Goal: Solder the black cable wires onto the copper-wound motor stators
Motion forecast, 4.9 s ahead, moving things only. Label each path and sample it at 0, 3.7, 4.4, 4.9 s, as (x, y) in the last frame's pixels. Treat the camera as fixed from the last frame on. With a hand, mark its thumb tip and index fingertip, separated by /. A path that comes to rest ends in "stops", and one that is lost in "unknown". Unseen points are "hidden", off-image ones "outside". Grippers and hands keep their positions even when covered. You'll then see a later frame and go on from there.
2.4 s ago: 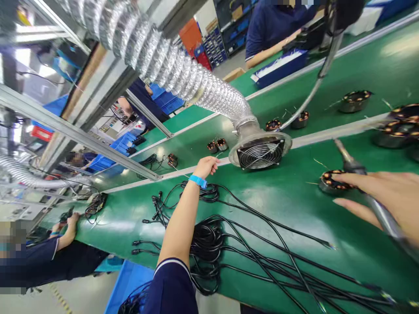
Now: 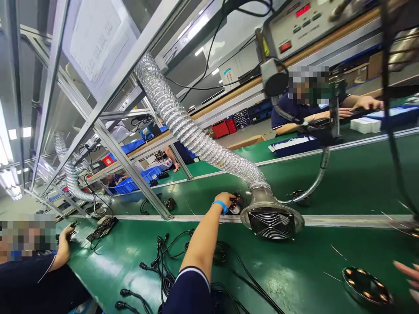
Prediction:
copper-wound motor stator: (234, 203) (283, 241) hidden hidden
left hand: (235, 203)/(237, 199) (279, 238)/(269, 232) (347, 253)/(346, 254) (231, 218)/(229, 218)

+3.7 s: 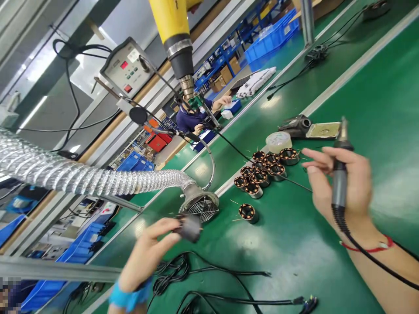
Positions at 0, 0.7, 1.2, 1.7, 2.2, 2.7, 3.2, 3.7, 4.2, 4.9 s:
soldering iron: (340, 170) hidden hidden (255, 219) (235, 250) (234, 246) (233, 248) (242, 245) (253, 248) (239, 260)
copper-wound motor stator: (247, 213) (247, 213) (247, 213) (248, 215) (235, 248) (233, 249) (231, 254) (238, 248) (236, 241) (236, 241)
coiled black cable: (174, 266) (174, 266) (174, 266) (174, 266) (174, 266) (174, 266) (174, 266) (174, 266) (172, 272) (167, 275)
thin solder wire: hidden hidden hidden (150, 256) (144, 251) (148, 250) (150, 247) (150, 251) (185, 243) (151, 253)
left hand: (180, 231)/(182, 228) (225, 206)/(227, 206) (182, 227)/(181, 228) (201, 253)/(198, 253) (230, 253)/(221, 259) (221, 238)/(219, 246) (221, 240)/(220, 248) (229, 259)/(228, 266) (238, 275)/(230, 278) (216, 249)/(219, 262)

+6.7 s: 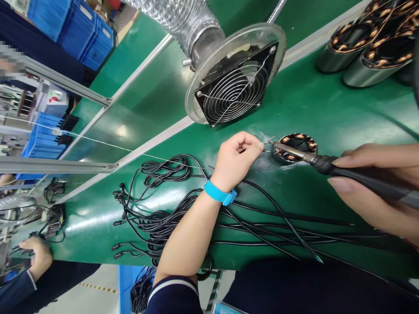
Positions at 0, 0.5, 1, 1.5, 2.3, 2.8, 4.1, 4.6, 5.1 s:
soldering iron: (378, 169) (357, 167) (359, 168) (358, 163) (317, 147) (361, 151) (369, 188) (327, 157) (325, 157)
thin solder wire: (144, 154) (149, 153) (152, 153) (148, 154) (142, 149) (146, 154) (151, 160) (151, 159) (148, 151)
left hand: (264, 144)/(258, 149) (264, 142)/(259, 148) (264, 142)/(259, 148) (265, 141)/(260, 147) (266, 146)/(262, 151) (267, 155)/(262, 161) (266, 154)/(261, 159) (265, 154)/(262, 159) (272, 155)/(273, 160)

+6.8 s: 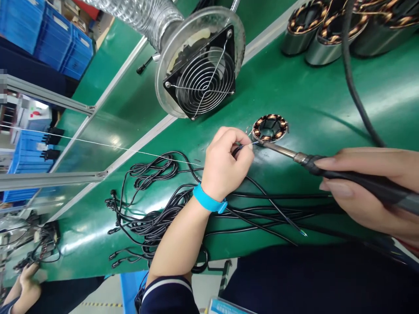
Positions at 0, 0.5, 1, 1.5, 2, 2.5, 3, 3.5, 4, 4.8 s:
soldering iron: (344, 174) (342, 147) (340, 118) (292, 129) (280, 129) (287, 133) (293, 115) (312, 107) (371, 95) (320, 130)
copper-wound motor stator: (270, 130) (270, 130) (269, 128) (266, 131) (262, 135) (266, 139) (260, 137) (168, 124) stops
copper-wound motor stator: (303, 27) (303, 27) (303, 27) (303, 27) (303, 27) (303, 27) (303, 27) (303, 27) (303, 27) (270, 134)
coiled black cable: (153, 171) (155, 171) (153, 171) (150, 169) (149, 169) (151, 168) (146, 171) (160, 165) (152, 170) (152, 170)
thin solder wire: (141, 153) (144, 152) (140, 151) (136, 139) (128, 165) (131, 162) (118, 151) (46, 149) (16, 152) (100, 147)
left hand: (245, 145)/(248, 150) (243, 146)/(249, 150) (245, 144)/(250, 149) (253, 141)/(256, 143) (244, 134)/(237, 145) (253, 131)/(247, 143) (235, 135)/(238, 142) (158, 149)/(157, 143) (108, 118)/(133, 140) (223, 133)/(229, 138)

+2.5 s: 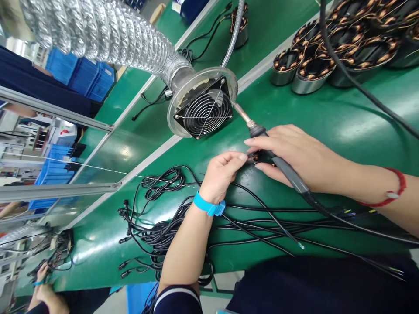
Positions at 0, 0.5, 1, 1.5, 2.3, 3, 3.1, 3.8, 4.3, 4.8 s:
soldering iron: (274, 155) (276, 142) (290, 136) (321, 135) (300, 154) (277, 166) (277, 166) (277, 160) (282, 155) (305, 134)
copper-wound motor stator: (263, 156) (258, 154) (176, 142) stops
copper-wound motor stator: (286, 66) (286, 66) (286, 66) (286, 66) (262, 155) (258, 167) (257, 168) (260, 163) (263, 158) (267, 151)
coiled black cable: hidden hidden hidden hidden (224, 196) (224, 196) (224, 196) (224, 196) (224, 196) (218, 184)
thin solder wire: (147, 178) (137, 169) (82, 167) (68, 172) (122, 165) (125, 167) (124, 167) (134, 169) (140, 168) (145, 168)
left hand: (248, 152)/(244, 161) (234, 154)/(236, 160) (168, 164)/(167, 160) (131, 143)/(148, 159) (224, 151)/(229, 157) (236, 160)/(235, 165) (239, 161)/(238, 165) (252, 162)/(251, 174) (258, 170)/(256, 180) (275, 214)/(275, 211)
right hand: (257, 163)/(244, 146) (259, 148)/(247, 131) (270, 141)/(260, 129) (306, 139)/(281, 125) (282, 155)/(267, 156) (258, 175)/(249, 159) (258, 176)/(248, 161) (259, 172)/(249, 156) (262, 168)/(253, 150) (281, 148)/(269, 126)

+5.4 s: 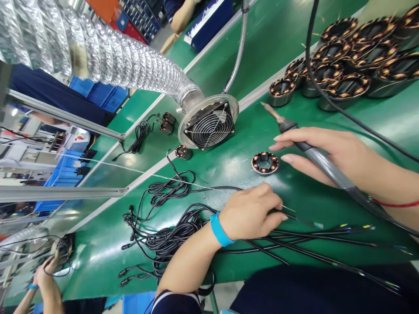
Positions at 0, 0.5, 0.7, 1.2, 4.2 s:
soldering iron: (306, 147) (323, 139) (316, 153) (299, 164) (295, 168)
coiled black cable: (223, 188) (212, 184) (214, 184) (205, 201) (194, 197)
left hand: (288, 218)/(278, 213) (279, 182)/(256, 188) (287, 188)/(260, 190) (275, 179)/(266, 200) (238, 158)/(235, 164)
right hand: (284, 155)/(275, 141) (287, 160)/(287, 138) (285, 164)/(279, 143) (273, 177)/(265, 159) (286, 177)/(280, 164)

